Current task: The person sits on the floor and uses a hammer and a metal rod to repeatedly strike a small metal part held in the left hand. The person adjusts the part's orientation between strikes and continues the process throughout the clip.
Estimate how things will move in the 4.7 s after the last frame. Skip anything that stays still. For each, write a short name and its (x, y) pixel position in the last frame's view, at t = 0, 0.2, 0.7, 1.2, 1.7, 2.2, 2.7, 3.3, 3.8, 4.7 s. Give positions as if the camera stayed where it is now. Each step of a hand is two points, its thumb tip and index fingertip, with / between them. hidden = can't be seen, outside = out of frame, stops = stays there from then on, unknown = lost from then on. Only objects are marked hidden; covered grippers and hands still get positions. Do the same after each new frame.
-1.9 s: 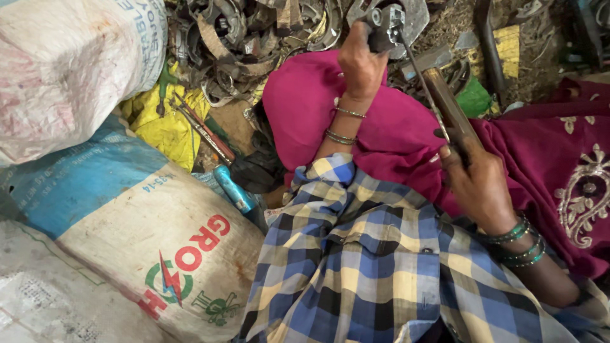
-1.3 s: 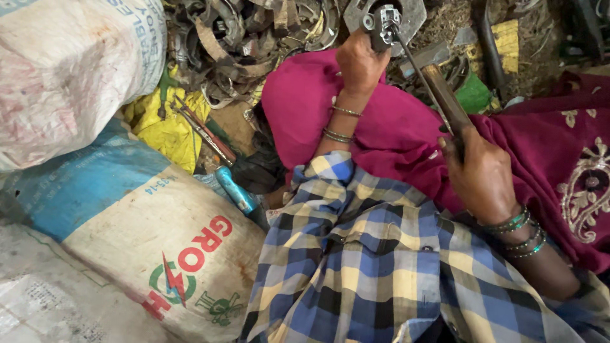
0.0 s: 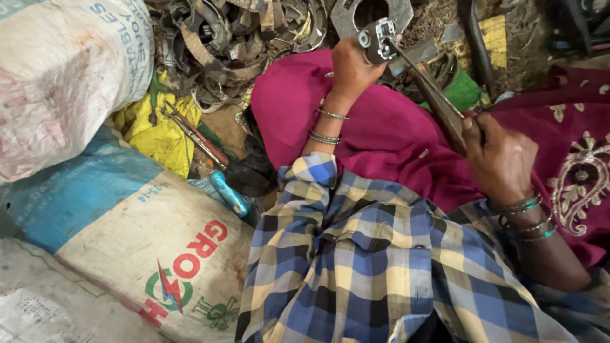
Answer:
small cast metal housing: (378, 41) (382, 49) (369, 38) (382, 41) (384, 41) (385, 42) (386, 46) (375, 42) (378, 53) (379, 59)
long screwdriver: (438, 92) (443, 100) (462, 75) (462, 87) (452, 94) (441, 94) (449, 96) (461, 91) (450, 94) (450, 106)
left hand: (396, 46)/(391, 33) (398, 55)/(395, 39) (396, 45)/(389, 36) (397, 51)/(392, 42) (396, 52)/(389, 39) (391, 53)/(382, 33) (398, 58)/(391, 47) (393, 50)/(385, 38) (392, 56)/(375, 36) (390, 56)/(375, 40)
right hand: (464, 121)/(473, 129) (471, 127)/(472, 132) (501, 103)/(510, 115) (489, 117)/(506, 132) (486, 128)/(502, 142) (466, 129)/(479, 142) (480, 125)/(488, 133) (498, 120)/(517, 140) (486, 127)/(499, 146) (478, 132)/(489, 150)

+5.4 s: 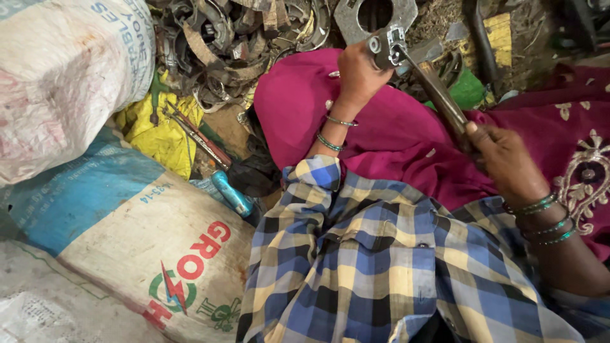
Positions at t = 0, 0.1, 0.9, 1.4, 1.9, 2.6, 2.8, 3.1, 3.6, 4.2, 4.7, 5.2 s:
small cast metal housing: (388, 48) (376, 39) (379, 68) (387, 63) (390, 65) (386, 62) (382, 55) (364, 49) (377, 47) (382, 44) (419, 85) (400, 70)
long screwdriver: (445, 101) (493, 74) (466, 117) (476, 120) (456, 123) (449, 119) (427, 111) (459, 116) (444, 107) (484, 75) (462, 77) (438, 58)
left hand: (398, 58)/(391, 37) (403, 55)/(392, 42) (394, 79)/(385, 59) (399, 78)/(396, 63) (400, 81)/(397, 64) (395, 75)/(389, 63) (395, 65)/(389, 59) (385, 55)/(380, 50) (399, 56)/(392, 45) (405, 56)/(401, 54) (421, 107)/(426, 92) (401, 88)/(391, 76)
right hand: (476, 119)/(465, 139) (495, 104)/(476, 128) (500, 161)/(505, 136) (518, 164)/(524, 142) (485, 164)/(491, 140) (475, 162)/(484, 137) (444, 150)/(450, 131) (470, 144)/(475, 122) (481, 141)/(454, 147) (482, 111)/(461, 119) (447, 105)/(455, 86) (429, 81)/(432, 74)

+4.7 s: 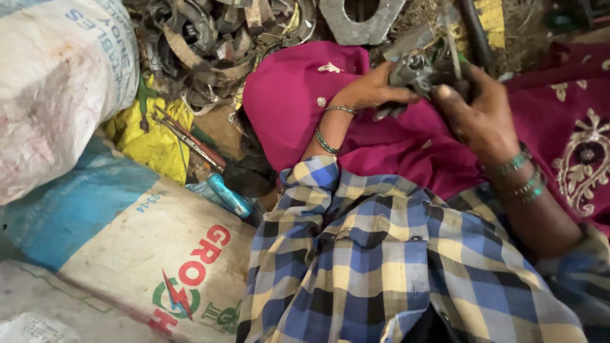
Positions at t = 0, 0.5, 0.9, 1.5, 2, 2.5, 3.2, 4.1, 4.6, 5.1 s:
small cast metal housing: (412, 73) (392, 58) (378, 3) (371, 9) (379, 8) (380, 7) (378, 8) outside stops
long screwdriver: (456, 63) (431, 44) (463, 16) (449, 13) outside (431, 15) hidden hidden hidden hidden
dark bent metal rod: (477, 33) (477, 33) (477, 33) (477, 33) (477, 33) (477, 33) (477, 33) (489, 7) (450, 26) (451, 30)
left hand: (416, 96)/(420, 80) (394, 76)/(384, 64) (392, 20)/(365, 11) (370, 25)/(360, 6) (373, 28)/(365, 14) (370, 25)/(368, 13) (377, 31)/(367, 13) (379, 20)/(373, 2) stops
right hand: (442, 93)/(450, 73) (422, 69)/(425, 61) (465, 39)/(475, 24) (459, 43)/(464, 29) (452, 36)/(456, 21) (440, 43)/(445, 27) (537, 2)/outside (479, 20)/(484, 23) (456, 51)/(471, 40) (456, 53)/(469, 39)

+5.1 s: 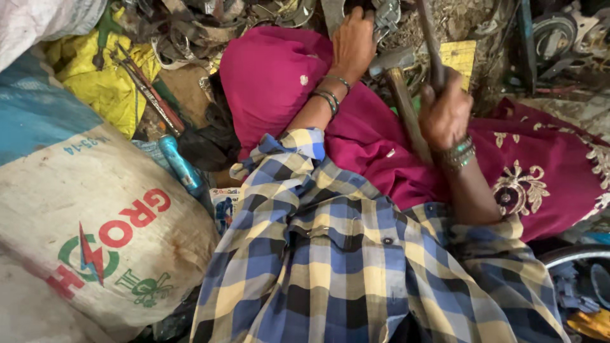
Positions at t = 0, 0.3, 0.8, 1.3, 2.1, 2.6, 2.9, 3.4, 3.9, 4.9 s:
dark bent metal rod: (432, 46) (418, 39) (428, 37) (444, 40) (455, 44) (492, 40) (446, 41) (444, 37) (461, 40) (454, 41)
left hand: (373, 34)/(372, 15) (369, 38)/(372, 12) (369, 37)/(371, 17) (369, 33)/(367, 9) (355, 38)/(363, 22) (354, 32)/(364, 12) (357, 29)/(365, 9) (358, 28)/(366, 6) (360, 34)/(369, 20) (364, 31)/(364, 9)
right hand: (428, 85)/(442, 76) (423, 75)/(436, 74) (425, 80)/(440, 77) (427, 82)/(442, 78) (423, 84)/(436, 86) (430, 85)/(440, 86) (416, 85)/(428, 85) (414, 87)/(429, 83) (422, 84)/(440, 79) (420, 87)/(433, 85)

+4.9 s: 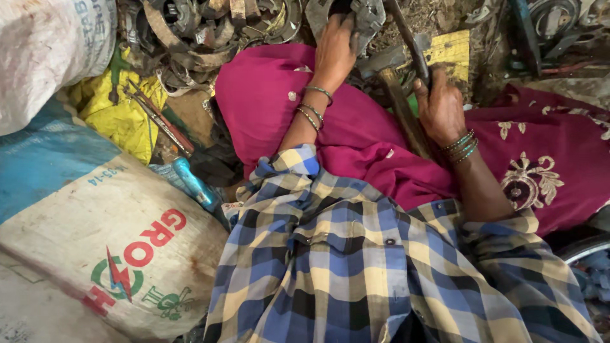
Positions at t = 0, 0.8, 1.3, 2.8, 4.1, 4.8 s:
dark bent metal rod: (410, 42) (433, 42) (415, 42) (412, 38) (420, 33) (431, 41)
left hand: (356, 33)/(353, 11) (347, 41)/(351, 8) (345, 41)/(352, 9) (360, 26)/(352, 13) (352, 32)/(349, 26) (350, 31)/(346, 26)
right hand: (419, 81)/(431, 76) (433, 81)/(444, 76) (423, 83)/(436, 73) (418, 79)/(430, 77) (421, 73)/(435, 72) (429, 86)/(440, 79)

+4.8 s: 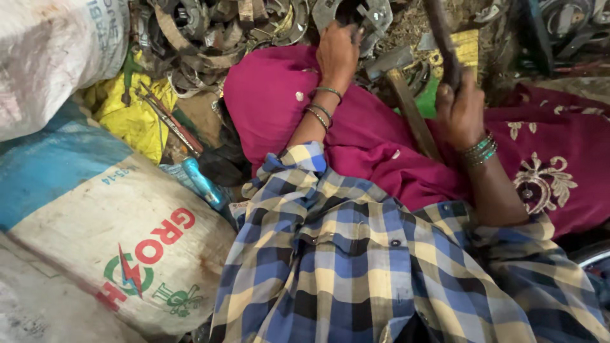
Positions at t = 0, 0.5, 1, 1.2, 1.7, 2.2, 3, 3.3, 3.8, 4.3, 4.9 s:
small cast metal housing: (373, 19) (369, 19) (369, 20) (361, 16) (363, 29) (362, 29) (371, 24) (373, 22) (370, 23) (370, 22) (350, 17)
dark bent metal rod: (442, 40) (437, 45) (413, 36) (409, 38) (415, 44) (415, 40) (403, 38) (451, 45) (424, 43) (428, 38) (411, 38)
left hand: (359, 30)/(356, 26) (357, 34)/(355, 26) (356, 51)/(355, 19) (358, 35)/(352, 14) (356, 12)/(355, 13) (364, 37)/(352, 21) (368, 42)/(359, 26) (369, 43)/(359, 31) (366, 41)/(356, 29) (367, 18)/(360, 16) (354, 27)/(340, 16)
right hand: (440, 85)/(451, 79) (436, 85)/(451, 72) (424, 82)/(437, 78) (420, 83)/(434, 80) (423, 83)/(436, 81) (425, 85)/(438, 77) (424, 82)/(438, 78) (442, 85)/(453, 78) (428, 85)/(440, 75) (433, 76)/(446, 77) (422, 82)/(435, 81)

